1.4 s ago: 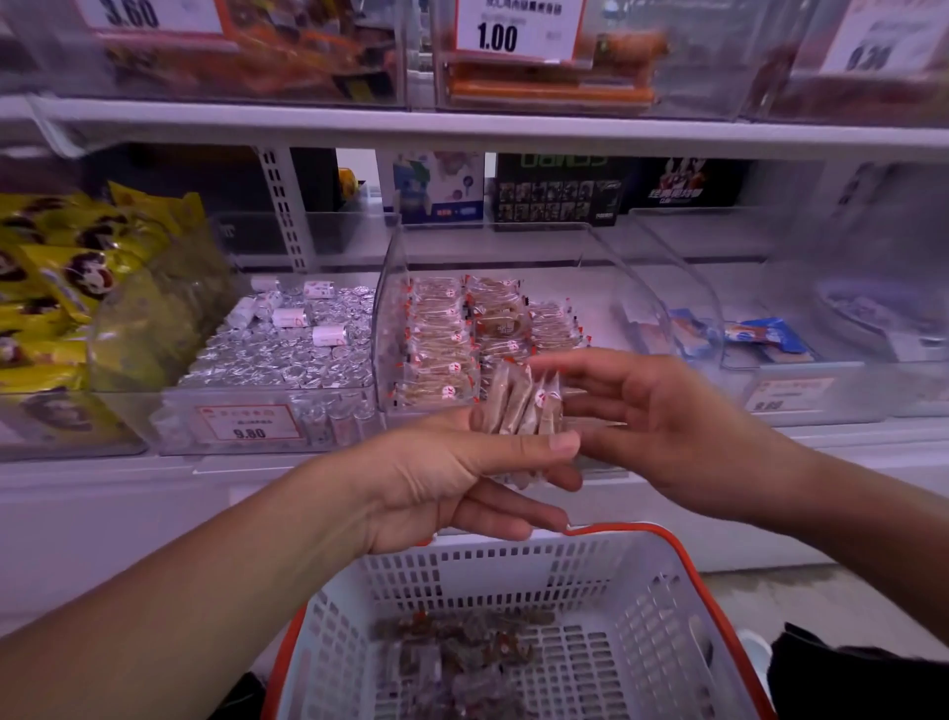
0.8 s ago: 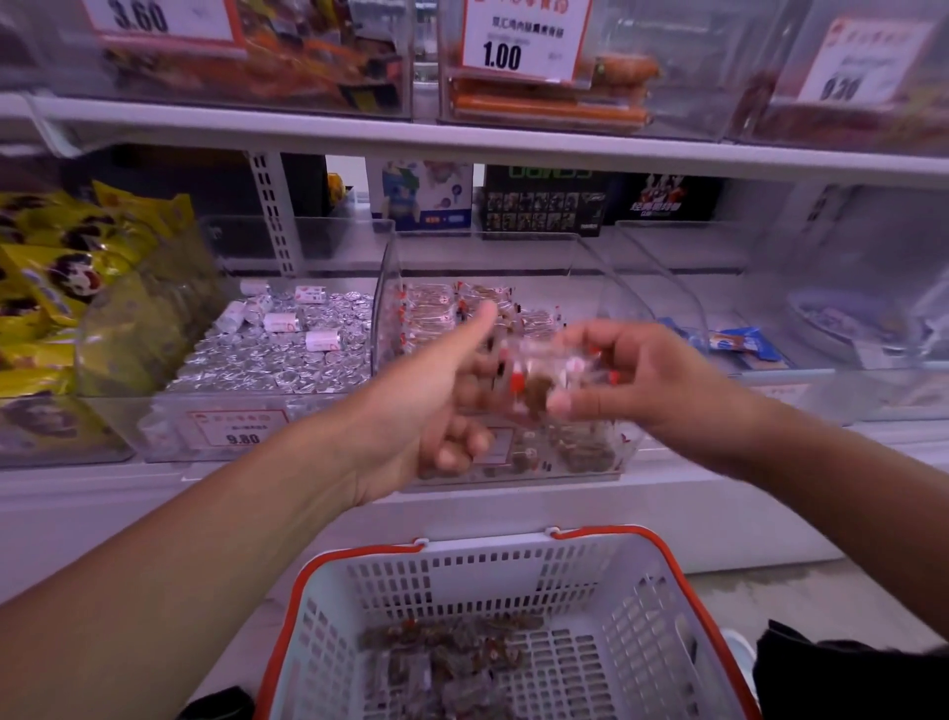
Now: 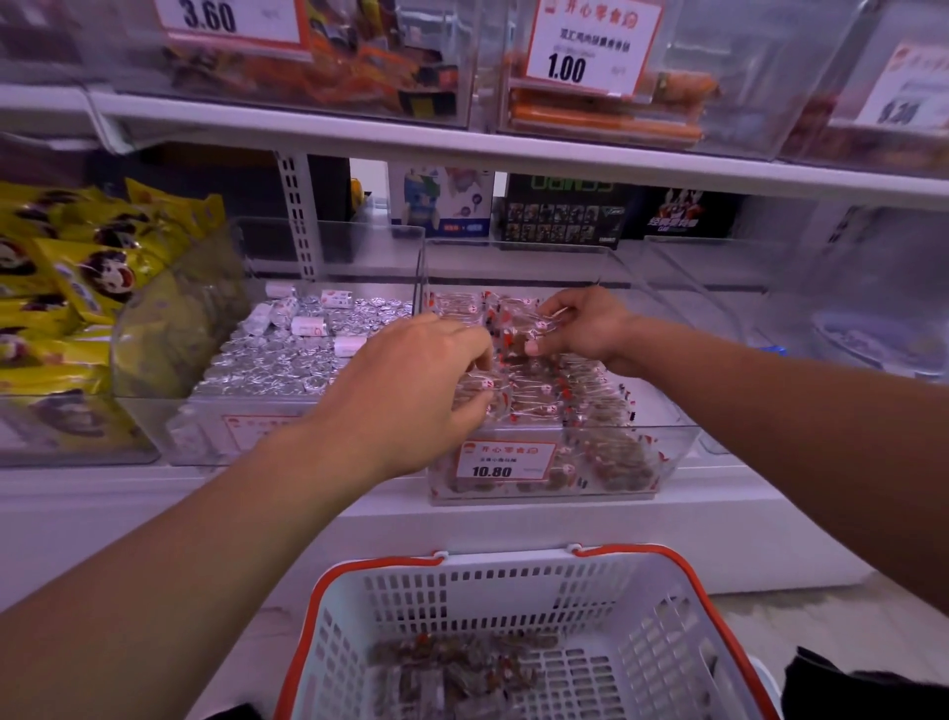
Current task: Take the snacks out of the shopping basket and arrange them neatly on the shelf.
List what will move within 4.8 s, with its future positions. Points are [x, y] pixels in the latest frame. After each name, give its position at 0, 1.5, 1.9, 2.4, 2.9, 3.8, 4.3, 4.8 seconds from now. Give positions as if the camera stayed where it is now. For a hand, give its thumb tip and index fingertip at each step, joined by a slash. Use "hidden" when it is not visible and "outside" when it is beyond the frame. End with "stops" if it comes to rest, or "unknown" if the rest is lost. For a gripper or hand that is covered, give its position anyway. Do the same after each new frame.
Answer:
bunch of clear-wrapped brown snacks: hidden hidden hidden [511, 709] outside outside [541, 637] [602, 428]
left hand: [499, 388]/[490, 363] outside outside outside outside outside [518, 625]/[510, 654] [582, 409]/[605, 428]
right hand: [525, 357]/[537, 323] outside outside/[481, 684] outside outside outside [617, 668]/[611, 668] [613, 497]/[632, 417]

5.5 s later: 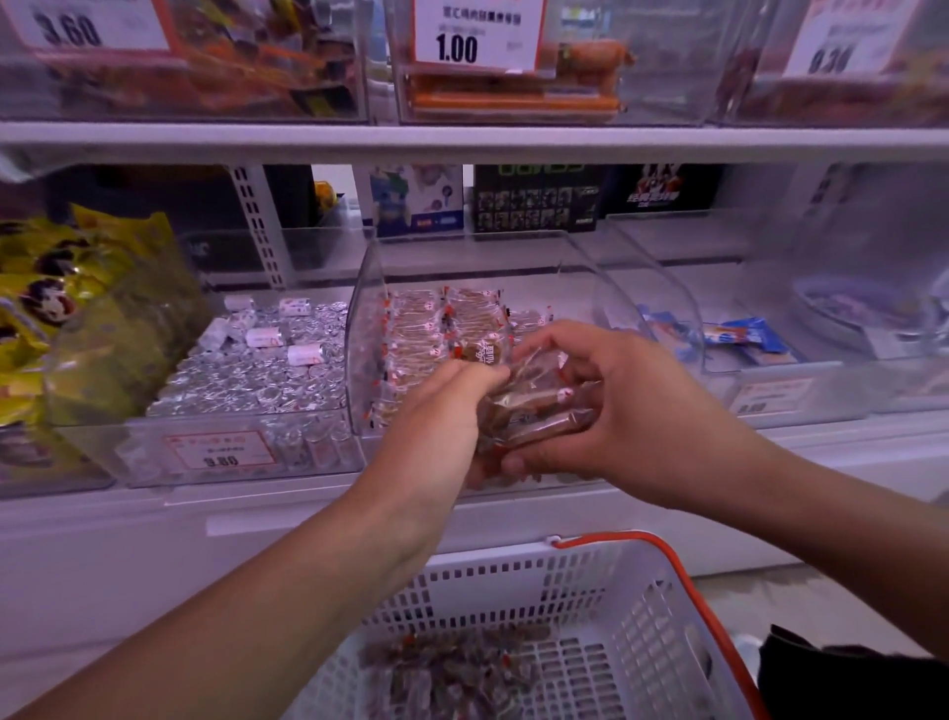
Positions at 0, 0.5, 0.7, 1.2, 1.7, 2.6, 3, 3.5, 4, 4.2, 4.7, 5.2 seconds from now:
bunch of clear-wrapped brown snacks: [534, 398] [517, 390] [519, 393] [487, 336] [482, 358] [485, 389] hidden hidden hidden hidden hidden hidden
left hand: [514, 366]/[529, 376] [492, 337]/[505, 366] [474, 327]/[497, 349] [422, 315]/[420, 322] [447, 364]/[435, 358] [490, 589]/[472, 595] outside outside outside outside outside outside
right hand: [509, 478]/[508, 368] [511, 443]/[508, 353] [512, 434]/[506, 372] [495, 343]/[512, 324] [499, 386]/[498, 344] [543, 648]/[524, 622] outside outside outside outside outside outside

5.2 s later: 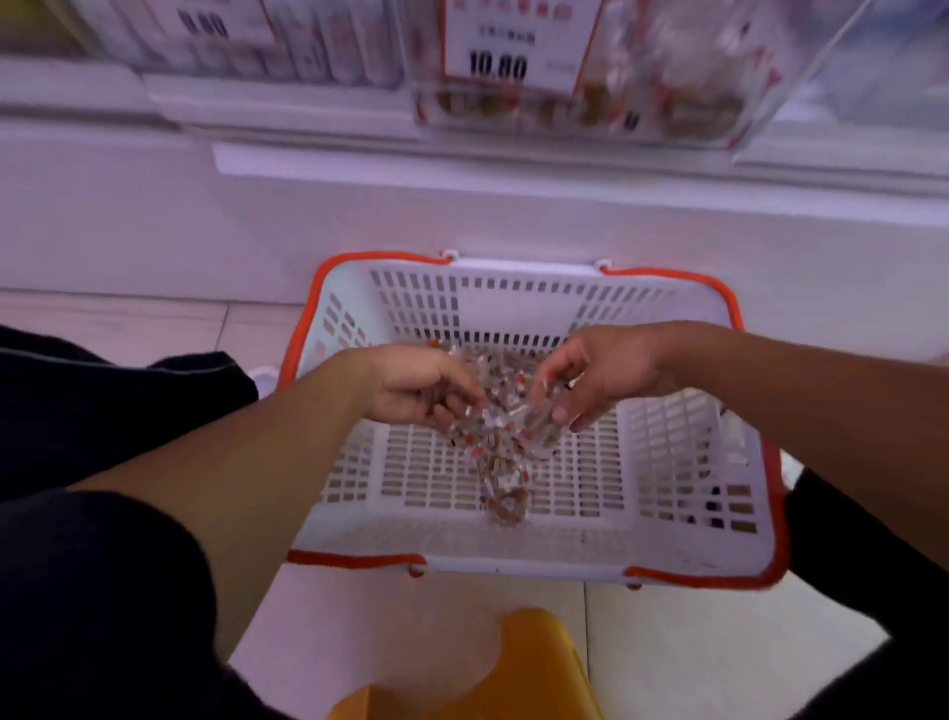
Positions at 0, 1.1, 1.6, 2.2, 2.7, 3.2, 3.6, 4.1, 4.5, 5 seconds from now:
bunch of clear-wrapped brown snacks: [516, 419] outside outside outside outside hidden hidden hidden hidden hidden
bunch of clear-wrapped brown snacks: hidden hidden hidden hidden hidden hidden hidden hidden [457, 388] [482, 397]
left hand: [481, 404]/[482, 399] outside outside outside [474, 328]/[454, 320] [453, 377]/[406, 355] [458, 388]/[421, 345] [436, 394]/[402, 343] [435, 399]/[408, 350] [445, 416]/[446, 391]
right hand: [564, 423]/[538, 408] outside outside outside [594, 445]/[581, 386] [484, 394]/[523, 348] [479, 398]/[517, 356] [471, 407]/[475, 368] [468, 402]/[471, 373] [498, 414]/[504, 412]

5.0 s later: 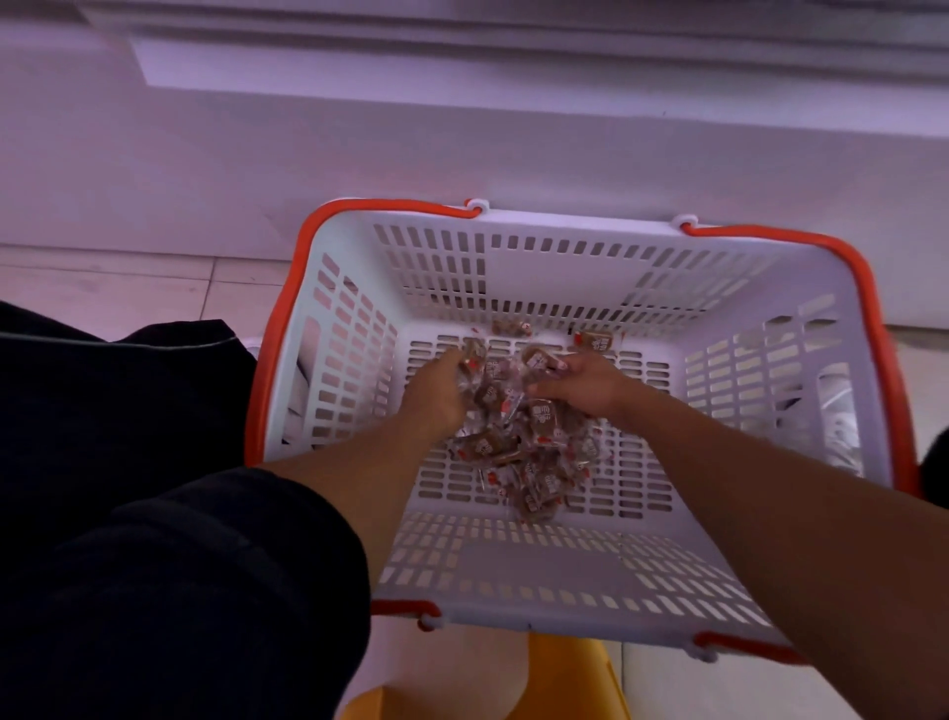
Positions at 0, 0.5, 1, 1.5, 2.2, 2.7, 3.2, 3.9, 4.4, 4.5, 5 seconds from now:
bunch of clear-wrapped brown snacks: [512, 374] [544, 357] [660, 81] hidden hidden hidden hidden outside outside outside hidden
left hand: [468, 394]/[469, 364] [474, 366]/[469, 373] [629, 139]/[618, 163] unknown
right hand: [531, 396]/[538, 393] [548, 346]/[556, 356] [680, 69]/[648, 152] unknown

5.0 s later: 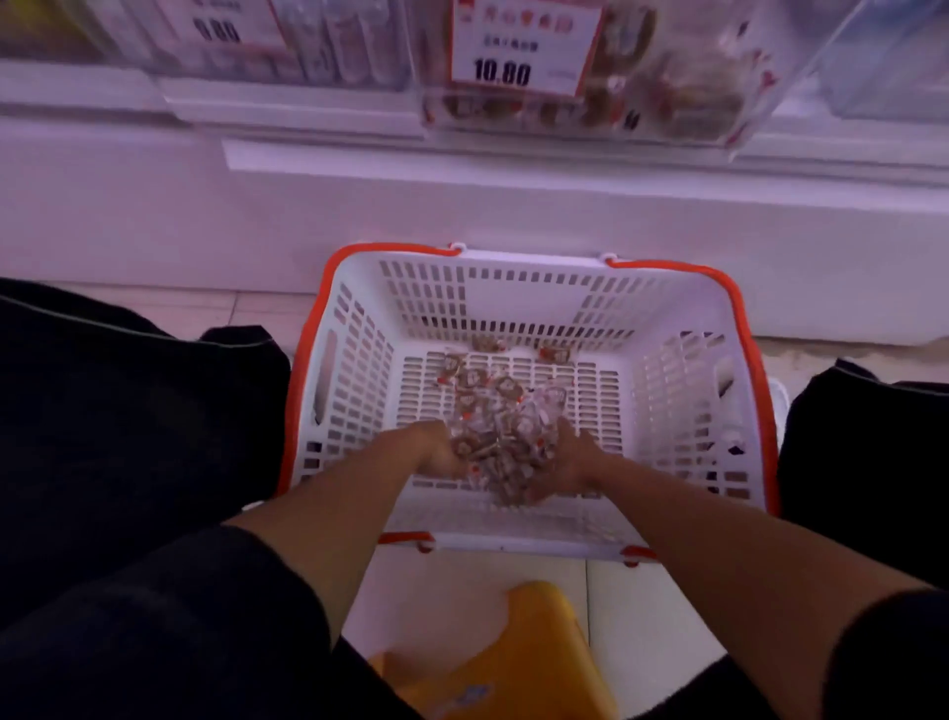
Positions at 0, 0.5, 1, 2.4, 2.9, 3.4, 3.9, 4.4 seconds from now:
bunch of clear-wrapped brown snacks: hidden [488, 434] [479, 434] outside outside outside outside outside
left hand: [475, 465]/[440, 447] [474, 436]/[459, 412] [454, 428]/[442, 423] outside outside outside outside outside
right hand: [521, 505]/[546, 427] [501, 433]/[515, 429] [499, 453]/[511, 447] outside outside outside outside outside

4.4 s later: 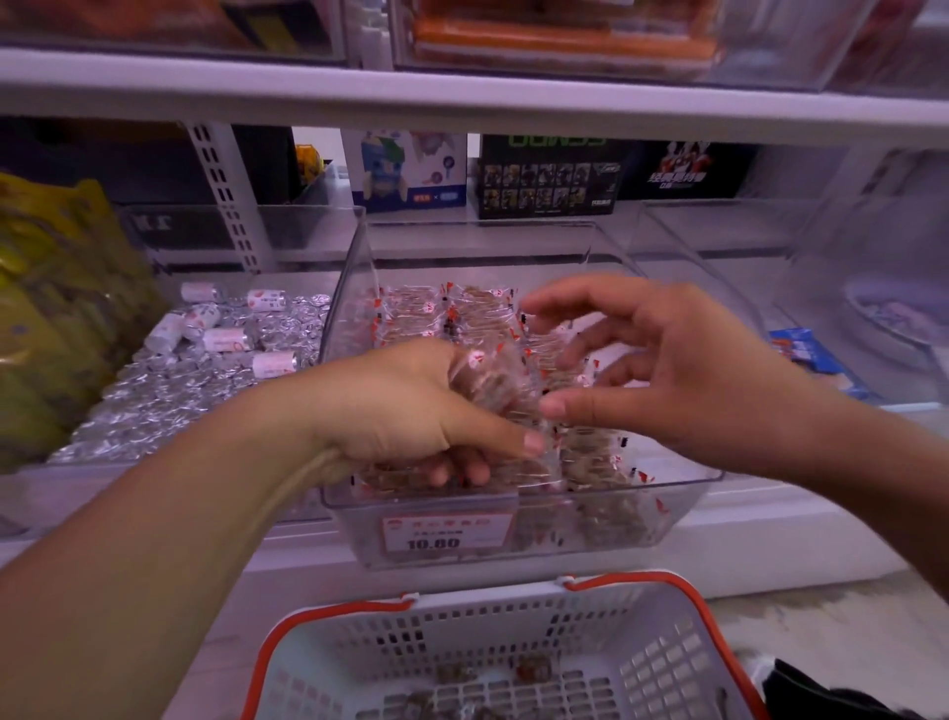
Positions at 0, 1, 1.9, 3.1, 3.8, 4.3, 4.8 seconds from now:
bunch of clear-wrapped brown snacks: [497, 383] [546, 297] [550, 312] stops
bunch of clear-wrapped brown snacks: hidden hidden hidden outside outside [497, 676] [560, 642]
left hand: [542, 461]/[517, 442] [501, 399]/[492, 342] [493, 377]/[481, 387] outside outside [492, 690]/[531, 696] [601, 592]/[643, 631]
right hand: [538, 414]/[522, 323] [535, 293]/[545, 275] [559, 280]/[553, 273] outside outside [558, 675]/[529, 619] [613, 615]/[559, 548]

